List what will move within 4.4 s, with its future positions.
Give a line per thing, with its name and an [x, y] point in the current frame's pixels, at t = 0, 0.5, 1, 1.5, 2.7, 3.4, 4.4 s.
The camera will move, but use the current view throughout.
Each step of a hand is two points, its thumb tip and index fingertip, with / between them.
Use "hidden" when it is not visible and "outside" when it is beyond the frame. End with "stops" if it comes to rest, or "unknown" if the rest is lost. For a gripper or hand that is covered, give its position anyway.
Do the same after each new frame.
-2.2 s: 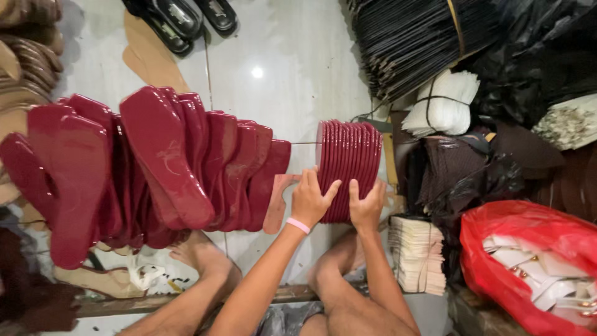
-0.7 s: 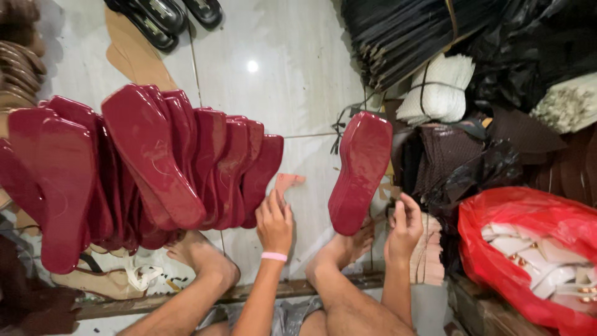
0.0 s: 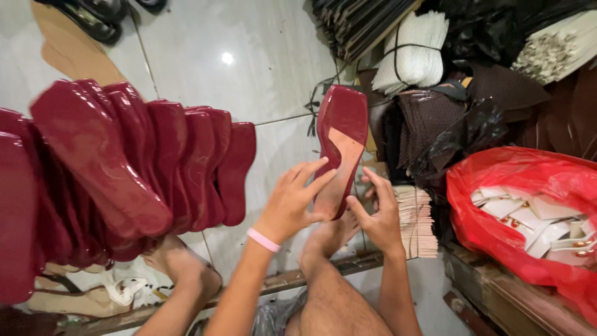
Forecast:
peach cardboard template: [343, 170] [343, 169] [343, 171] [349, 168] [343, 166] [273, 162] [341, 169]
thin silver marking pen: hidden hidden hidden hidden [323, 147] [407, 169] hidden
glossy maroon insole with beige underside: [341, 147] [341, 147] [341, 147] [341, 147] [341, 147] [246, 143] [262, 156]
left hand: [326, 219]/[333, 171] [323, 228]/[338, 183] [324, 229]/[340, 184] [332, 212]/[342, 182] [348, 215]/[336, 186] [267, 181]/[261, 172] [325, 229]/[332, 188]
right hand: [350, 200]/[365, 170] [343, 213]/[356, 169] [340, 216]/[353, 172] [392, 182]/[399, 163] [348, 154]/[340, 148] [427, 172]/[417, 167] [343, 206]/[353, 168]

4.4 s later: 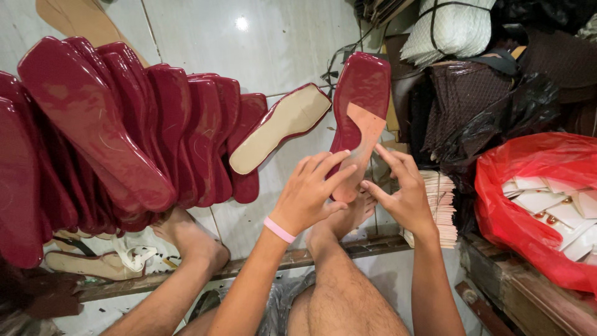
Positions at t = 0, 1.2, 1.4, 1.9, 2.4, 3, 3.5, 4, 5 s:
peach cardboard template: [364, 146] [364, 147] [365, 146] [364, 149] [357, 139] [295, 127] [354, 140] [362, 140] [361, 143]
thin silver marking pen: hidden [392, 158] [359, 157] [383, 148] [410, 137] [427, 145] [390, 155] hidden hidden
glossy maroon insole: [360, 122] [360, 122] [360, 122] [360, 122] [358, 123] [307, 120] [266, 101] stops
left hand: [342, 208]/[353, 166] [341, 205]/[355, 166] [341, 206]/[355, 167] [342, 205]/[356, 166] [354, 176]/[338, 155] [301, 166]/[280, 149] [370, 191]/[345, 154] [334, 201]/[355, 158] [331, 202]/[353, 161]
right hand: [363, 186]/[378, 145] [407, 155]/[394, 151] [380, 161]/[368, 150] [380, 144]/[367, 131] [421, 133]/[409, 128] [440, 142]/[430, 137] [394, 158]/[393, 152] [354, 190]/[375, 144] [354, 195]/[370, 147]

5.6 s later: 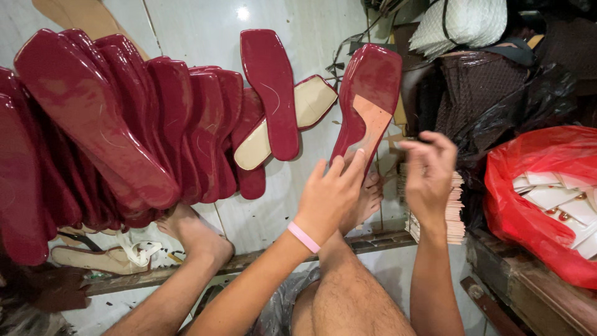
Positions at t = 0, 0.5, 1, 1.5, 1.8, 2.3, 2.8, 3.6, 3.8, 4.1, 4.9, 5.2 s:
peach cardboard template: [370, 138] [370, 136] [363, 138] [283, 120] [334, 123] [371, 139] [369, 139] [371, 140] [372, 140] [370, 139] [366, 138] [358, 130]
thin silver marking pen: hidden [358, 148] [376, 121] [421, 137] [438, 149] hidden hidden hidden hidden hidden hidden [423, 141]
glossy maroon insole: [369, 114] [369, 114] [369, 114] [293, 90] [270, 100] stops
left hand: [351, 186]/[357, 161] [347, 187]/[361, 158] [359, 187]/[358, 158] [291, 150]/[282, 136] [335, 162]/[324, 142] [346, 197]/[362, 148] [344, 193]/[361, 154] [344, 191]/[360, 158] [348, 190]/[363, 157] [346, 182]/[361, 153] [366, 182]/[357, 155] [354, 165]/[347, 143]
right hand: [412, 149]/[406, 142] [374, 153]/[367, 142] [366, 119]/[358, 112] [432, 133]/[419, 129] [444, 142]/[430, 148] [367, 185]/[385, 138] [360, 188]/[378, 142] [360, 190]/[379, 142] [374, 171]/[396, 140] [401, 144]/[394, 141] [378, 117]/[369, 108] [430, 135]/[419, 130]

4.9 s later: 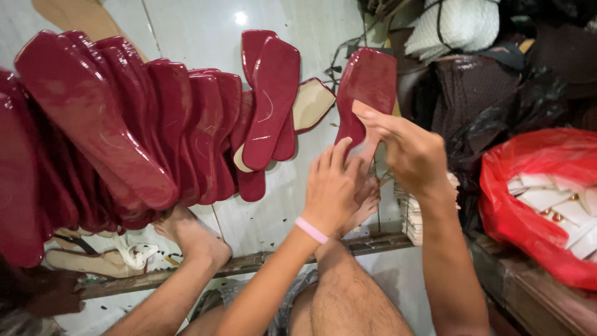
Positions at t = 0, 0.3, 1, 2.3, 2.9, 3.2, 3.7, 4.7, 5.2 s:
peach cardboard template: [368, 144] [361, 135] [371, 137] [369, 140] [369, 141] [369, 142] [369, 141] [353, 137] [319, 136]
thin silver marking pen: hidden [425, 147] [410, 161] hidden hidden [401, 144] [362, 150] [423, 139] [423, 145]
glossy maroon insole: [367, 118] [367, 118] [272, 94] stops
glossy maroon insole: hidden hidden [367, 118] [367, 118] [367, 118] [367, 118] [367, 118] [357, 120] [299, 106]
left hand: [368, 187]/[360, 160] [357, 170]/[351, 148] [358, 169]/[361, 141] [346, 196]/[358, 158] [343, 194]/[358, 158] [338, 196]/[356, 160] [339, 192]/[347, 171] [352, 166]/[342, 148] [318, 158]/[302, 148]
right hand: [382, 123]/[374, 114] [433, 142]/[422, 136] [435, 157]/[424, 162] [362, 187]/[379, 144] [363, 186]/[379, 145] [427, 148]/[410, 150] [380, 156]/[371, 145] [428, 133]/[417, 128] [438, 142]/[425, 136]

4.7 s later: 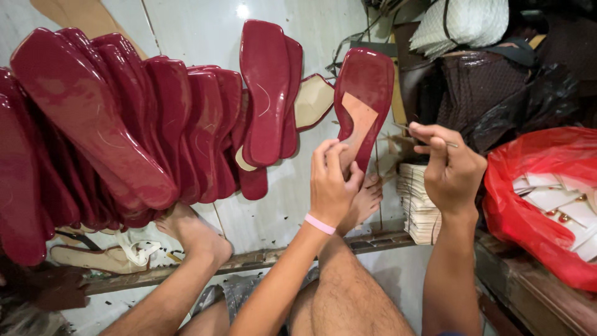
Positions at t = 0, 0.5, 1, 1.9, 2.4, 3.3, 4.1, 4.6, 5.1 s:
peach cardboard template: [357, 133] [322, 133] [367, 141] [368, 139] [369, 139] [370, 137] [367, 136] [251, 115] [371, 127]
thin silver marking pen: [430, 137] [429, 143] hidden hidden hidden [362, 145] [410, 126] [422, 144] [395, 159]
glossy maroon insole: [362, 116] [302, 102] [258, 93] [258, 93] [258, 93] [258, 93] [258, 93] hidden hidden
glossy maroon insole: hidden [367, 117] [367, 117] [367, 117] [367, 117] [367, 117] [364, 117] [252, 81] [259, 94]
left hand: [355, 164]/[346, 146] [322, 156]/[304, 145] [386, 181]/[354, 146] [342, 193]/[358, 156] [342, 194]/[359, 158] [341, 192]/[355, 162] [366, 167]/[355, 145] [264, 143]/[252, 128] [359, 178]/[360, 138]
right hand: [435, 131]/[423, 126] [445, 140]/[432, 134] [434, 150]/[423, 154] [364, 180]/[383, 139] [365, 181]/[384, 138] [377, 149]/[371, 142] [418, 120]/[406, 116] [435, 141]/[425, 135] [411, 156]/[403, 155]

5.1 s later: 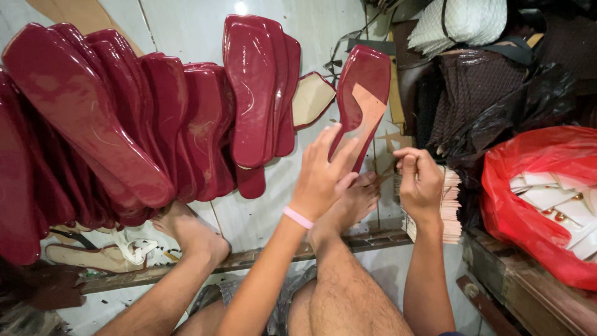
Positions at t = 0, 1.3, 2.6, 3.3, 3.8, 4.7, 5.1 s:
peach cardboard template: [367, 125] [362, 134] [362, 132] [357, 132] [242, 104] [359, 130] [358, 132]
thin silver marking pen: [392, 157] hidden [358, 138] [374, 111] [419, 138] hidden hidden
glossy maroon insole: [363, 111] [363, 111] [363, 111] [355, 112] [235, 80] [239, 90] [239, 90]
left hand: [356, 176]/[356, 136] [336, 189]/[352, 152] [336, 177]/[350, 149] [350, 166]/[342, 142] [252, 139]/[237, 126] [333, 185]/[348, 145] [336, 186]/[347, 147]
right hand: [407, 153]/[399, 153] [359, 176]/[371, 137] [368, 142]/[363, 134] [391, 115]/[381, 109] [427, 135]/[415, 129] [357, 173]/[370, 135] [354, 177]/[370, 135]

